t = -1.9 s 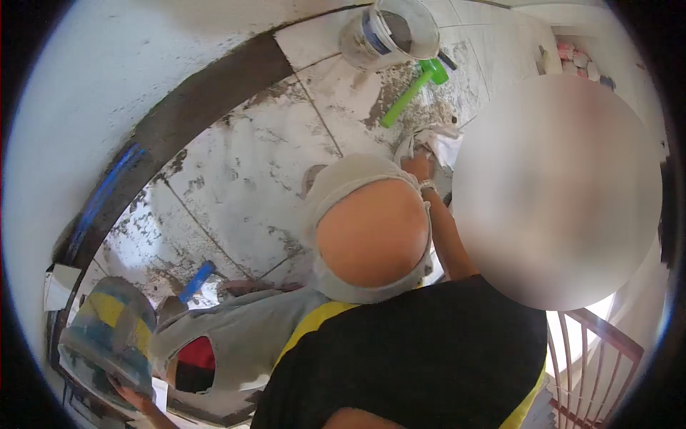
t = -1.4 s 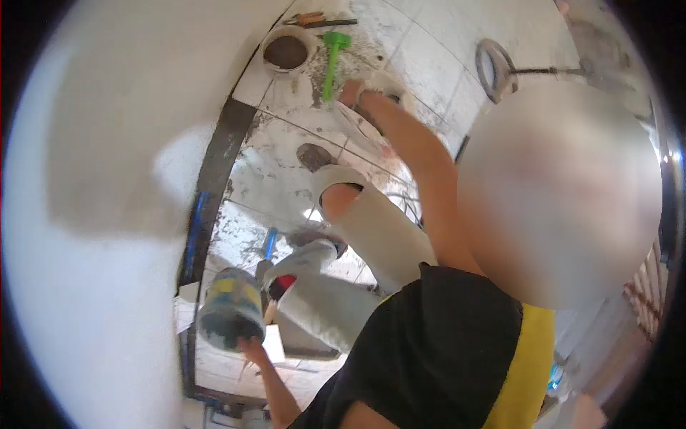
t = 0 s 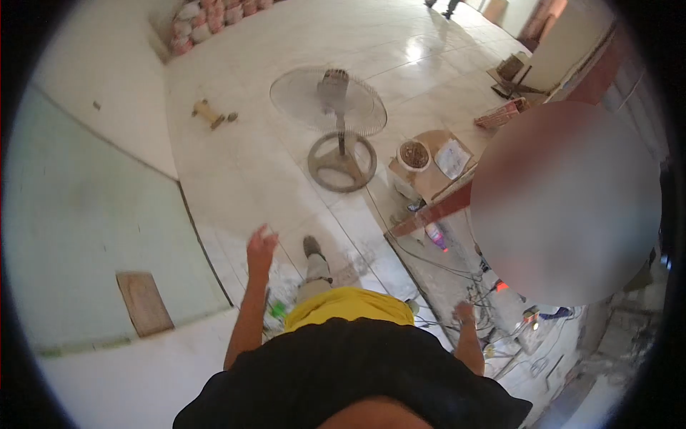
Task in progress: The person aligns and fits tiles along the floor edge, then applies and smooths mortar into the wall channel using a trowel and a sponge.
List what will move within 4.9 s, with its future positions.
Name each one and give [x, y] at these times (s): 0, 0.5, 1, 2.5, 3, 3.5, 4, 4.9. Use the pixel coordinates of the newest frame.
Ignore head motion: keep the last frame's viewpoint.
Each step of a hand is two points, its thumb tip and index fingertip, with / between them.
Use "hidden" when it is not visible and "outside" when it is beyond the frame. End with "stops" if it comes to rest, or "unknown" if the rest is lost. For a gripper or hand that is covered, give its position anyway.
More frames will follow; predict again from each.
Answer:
pedestal fan: [340, 127] [337, 126] [326, 130] [382, 116] [379, 85] stops
left hand: [273, 239]/[269, 226] [340, 62]/[340, 67] [344, 81]/[337, 89] [379, 70]/[380, 67] [387, 182]/[387, 173] [439, 315]/[444, 318] [426, 406]/[413, 409] [410, 425]/[412, 419]
right hand: [450, 307]/[448, 306] [385, 319]/[381, 320] [335, 322]/[335, 320] [224, 256]/[225, 255] [265, 285]/[263, 282] [276, 386]/[278, 387] outside [352, 366]/[355, 364]

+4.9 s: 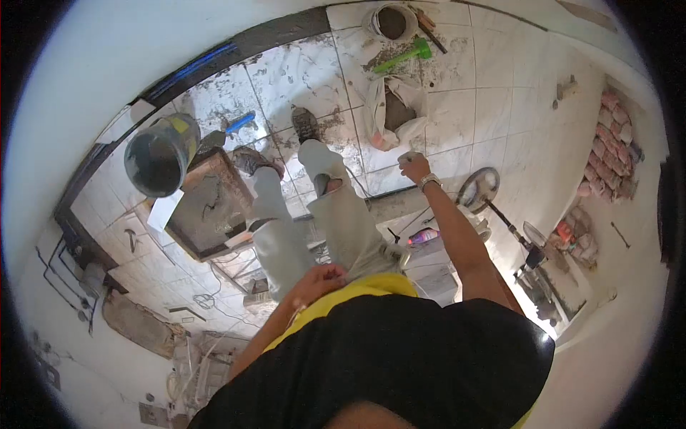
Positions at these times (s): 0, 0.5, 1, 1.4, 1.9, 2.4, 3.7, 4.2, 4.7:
left hand: [344, 283]/[348, 279] [230, 122]/[236, 115] [223, 114]/[223, 106] [192, 134]/[189, 128] [206, 139]/[204, 134] [208, 140]/[207, 135] [227, 134]/[228, 129] stops
right hand: [399, 160]/[398, 164] [400, 110]/[405, 109] [404, 111]/[400, 109] [391, 83]/[387, 83] [261, 39]/[258, 35] [251, 42]/[252, 35] [279, 34]/[277, 25] [402, 113]/[408, 111] [406, 108]/[404, 104]

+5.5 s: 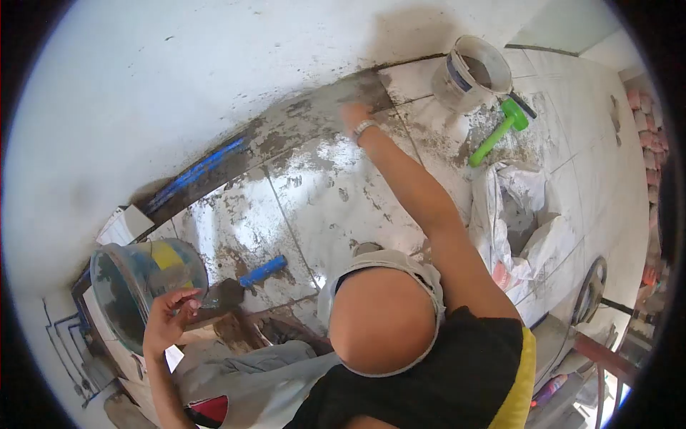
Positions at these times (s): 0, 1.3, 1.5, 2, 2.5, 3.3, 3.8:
left hand: [196, 303]/[199, 294] [200, 300]/[203, 289] [197, 297]/[199, 286] [201, 290]/[204, 281] [201, 293]/[205, 279] [201, 299]/[203, 287] [204, 298]/[206, 286]
right hand: [343, 109]/[346, 108] [429, 93]/[431, 87] [510, 181]/[515, 181] [529, 202]/[520, 195] [328, 105]/[330, 97] [384, 96]/[383, 89] [412, 74]/[416, 75]

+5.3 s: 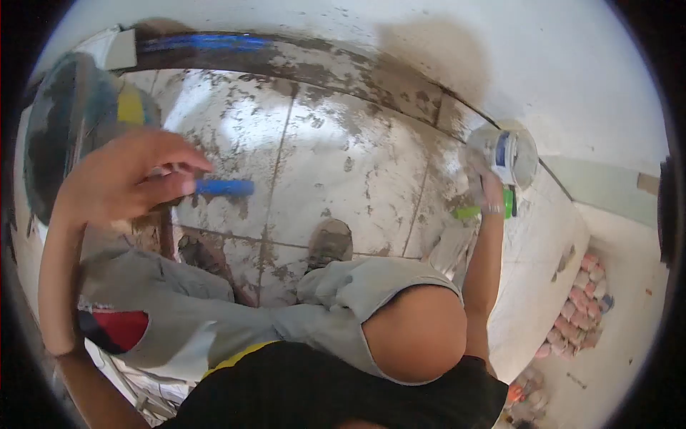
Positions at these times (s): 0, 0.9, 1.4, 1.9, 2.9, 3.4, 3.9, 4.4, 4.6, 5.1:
trowel with blue handle: [199, 187] [199, 187] [199, 187] [199, 187] [196, 192] [276, 202] [460, 176] [451, 145] [456, 138] [460, 144]
left hand: [183, 177]/[195, 158] [166, 194]/[181, 170] [153, 190]/[167, 169] [161, 196]/[173, 176] [205, 178]/[218, 156] [149, 144]/[160, 116] [133, 138]/[142, 103] [168, 176]/[182, 144] [173, 177]/[188, 146] [160, 182]/[176, 155]
right hand: [469, 171]/[468, 166] [428, 87]/[430, 87] [468, 108]/[464, 111] [406, 5]/[389, 14] [239, 203]/[238, 194] [309, 231]/[306, 211] [446, 174]/[442, 183] [441, 146]/[440, 155] [446, 138]/[442, 151] [447, 145]/[445, 150]

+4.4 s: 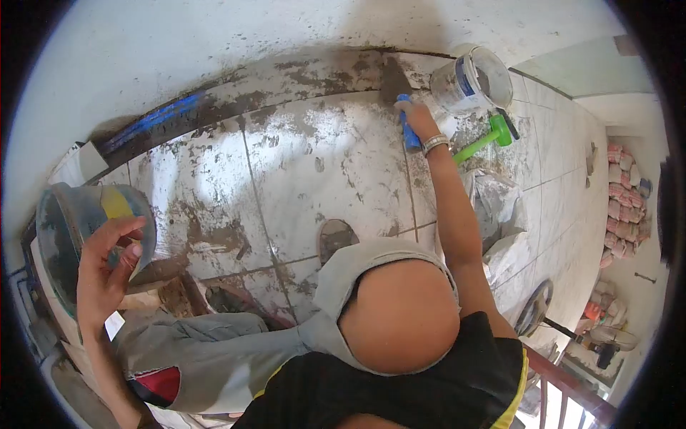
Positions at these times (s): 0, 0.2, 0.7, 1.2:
trowel with blue handle: [402, 99] [401, 90] [410, 94] [397, 130]
right hand: [397, 104]/[402, 113] [397, 95]/[402, 109] [406, 100]/[408, 106] [404, 140]/[412, 147]

